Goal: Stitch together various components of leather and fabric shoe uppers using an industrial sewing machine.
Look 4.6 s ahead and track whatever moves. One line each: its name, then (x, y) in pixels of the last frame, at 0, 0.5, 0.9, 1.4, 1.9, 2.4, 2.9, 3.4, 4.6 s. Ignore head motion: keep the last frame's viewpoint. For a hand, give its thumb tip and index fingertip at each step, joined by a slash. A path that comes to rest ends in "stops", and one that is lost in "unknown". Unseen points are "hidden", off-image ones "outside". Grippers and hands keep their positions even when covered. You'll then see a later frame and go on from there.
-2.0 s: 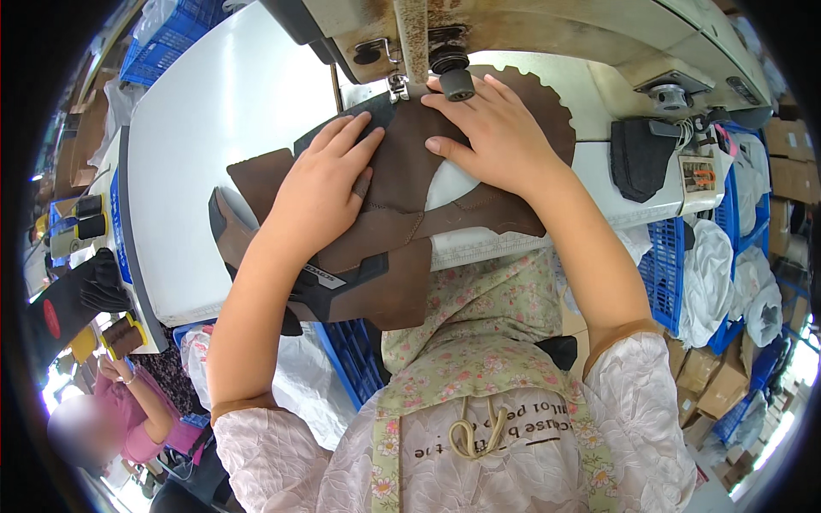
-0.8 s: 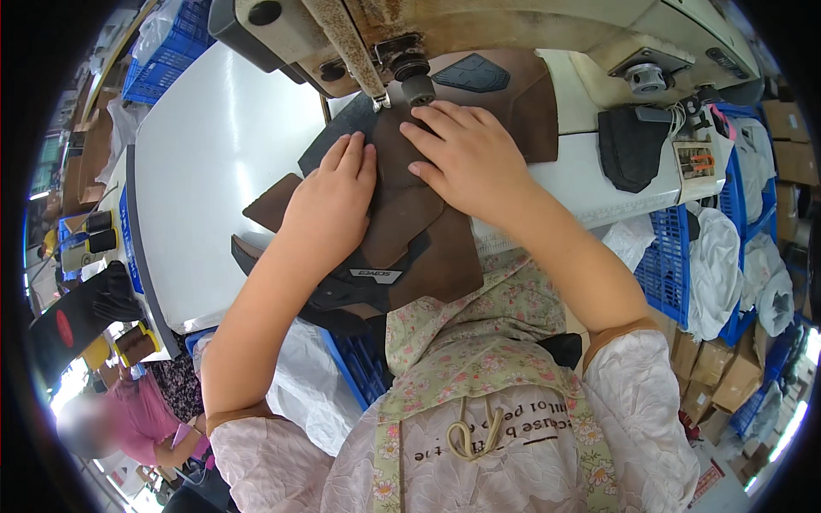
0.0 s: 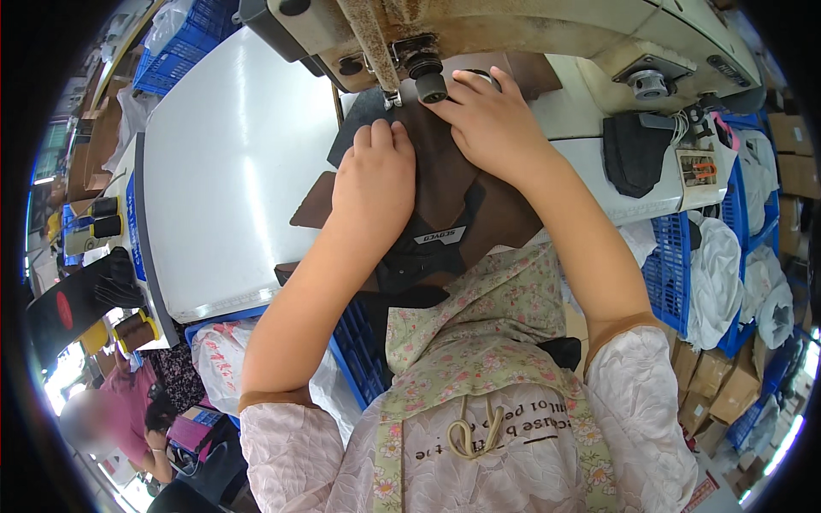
brown leather and dark fabric shoe upper: (439, 164) (440, 154) (420, 154) (430, 145) (426, 147) (414, 144) (401, 135) (400, 131) (410, 121)
left hand: (392, 180)/(396, 127) (387, 165)/(397, 128) (376, 156)/(400, 120) (374, 162)/(401, 129) (381, 158)/(396, 139) (363, 144)/(377, 134) (354, 128)/(372, 116) (356, 130)/(365, 116) (364, 151)/(374, 126)
right hand: (455, 121)/(430, 99) (457, 99)/(428, 85) (449, 142)/(442, 138) (471, 210)/(461, 160) (472, 219)/(454, 164) (447, 214)/(440, 158) (425, 202)/(427, 146) (402, 190)/(425, 137) (382, 227)/(394, 169)

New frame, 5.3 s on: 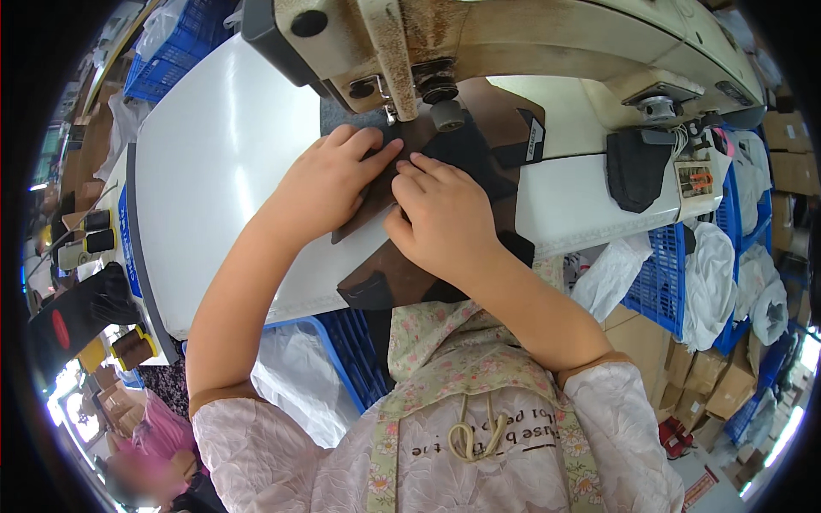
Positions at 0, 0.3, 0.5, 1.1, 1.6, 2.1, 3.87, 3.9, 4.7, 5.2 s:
brown leather and dark fabric shoe upper: (423, 141) (422, 142) (423, 138) (416, 141) (412, 131) (411, 130) (408, 149) (407, 150) (395, 142) (391, 143)
left hand: (350, 185)/(398, 145) (351, 190)/(399, 148) (345, 193)/(393, 153) (340, 188)/(382, 144) (337, 172)/(377, 128) (340, 170)/(372, 131) (375, 188)/(384, 152) (376, 188)/(385, 152) (367, 162)/(380, 128) (363, 157)/(375, 121)
right hand: (398, 206)/(405, 188) (399, 208)/(406, 190) (396, 209)/(404, 190) (385, 215)/(396, 188) (384, 198)/(395, 161) (387, 192)/(396, 158) (424, 190)/(420, 172) (425, 190)/(421, 172) (418, 168)/(411, 149) (415, 163)/(408, 144)

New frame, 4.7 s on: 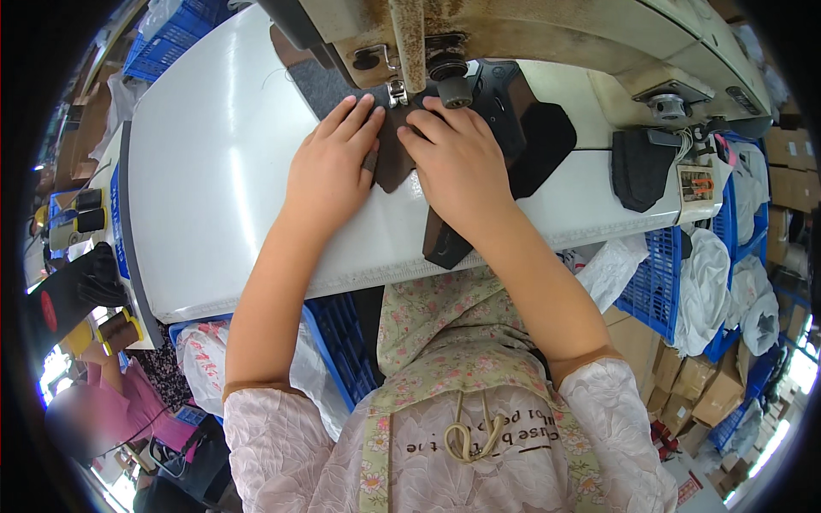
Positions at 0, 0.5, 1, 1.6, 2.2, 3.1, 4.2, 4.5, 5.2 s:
brown leather and dark fabric shoe upper: (395, 124) (391, 125) (403, 124) (347, 115) (335, 110) (377, 122) (374, 113) stops
left hand: (365, 144)/(380, 110) (361, 138)/(376, 103) (382, 147)/(379, 107) (434, 164)/(391, 122) (406, 175)/(380, 123) (385, 178)/(377, 124) (362, 166)/(375, 120) (336, 170)/(374, 134) (338, 166)/(378, 131)
right hand: (417, 152)/(411, 132) (415, 147)/(409, 127) (435, 142)/(427, 121) (463, 114)/(434, 108) (459, 107)/(436, 102) (449, 139)/(439, 113) (455, 140)/(428, 121) (448, 148)/(444, 139) (447, 149)/(428, 131)

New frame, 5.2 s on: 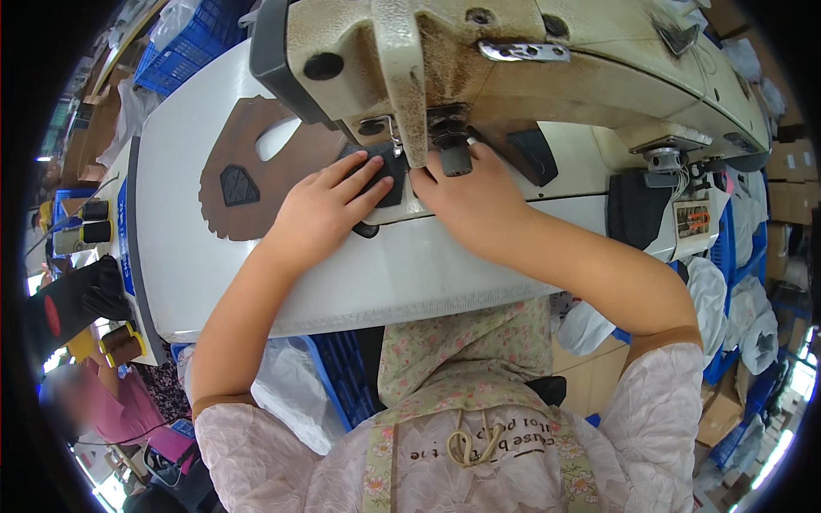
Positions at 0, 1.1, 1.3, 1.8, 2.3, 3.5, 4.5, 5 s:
brown leather and dark fabric shoe upper: (375, 154) (336, 148) (334, 147) (333, 149) (329, 147) (313, 140) stops
left hand: (345, 207)/(384, 175) (360, 204)/(384, 166) (361, 204)/(383, 167) (365, 202)/(385, 162) (372, 194)/(391, 155) (372, 169)/(392, 138) (382, 159)/(382, 148) (373, 163)/(377, 150)
right hand: (450, 195)/(432, 176) (441, 200)/(437, 191) (446, 200)/(424, 183) (443, 197)/(426, 180) (441, 190)/(436, 180) (441, 175)/(440, 172) (433, 160)/(435, 151) (435, 157)/(440, 156)

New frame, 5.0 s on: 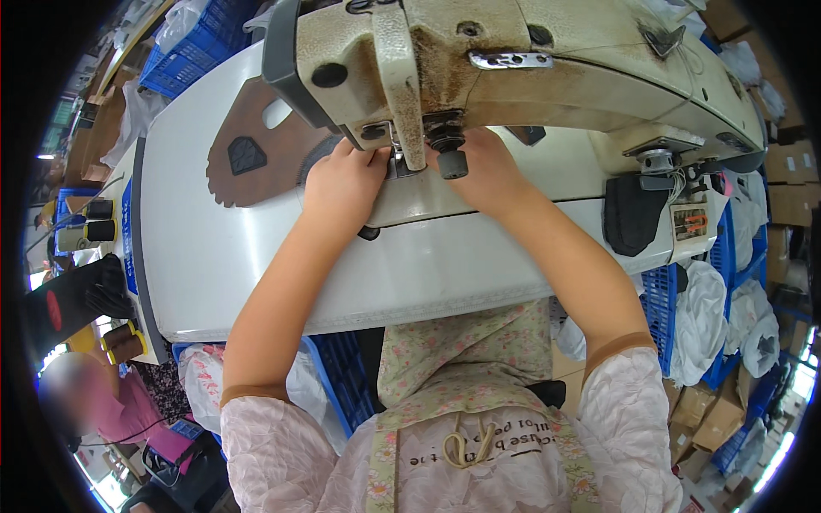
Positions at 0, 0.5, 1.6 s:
right hand: (435, 161)/(440, 161) (437, 160)/(441, 161) (485, 218)/(476, 210)

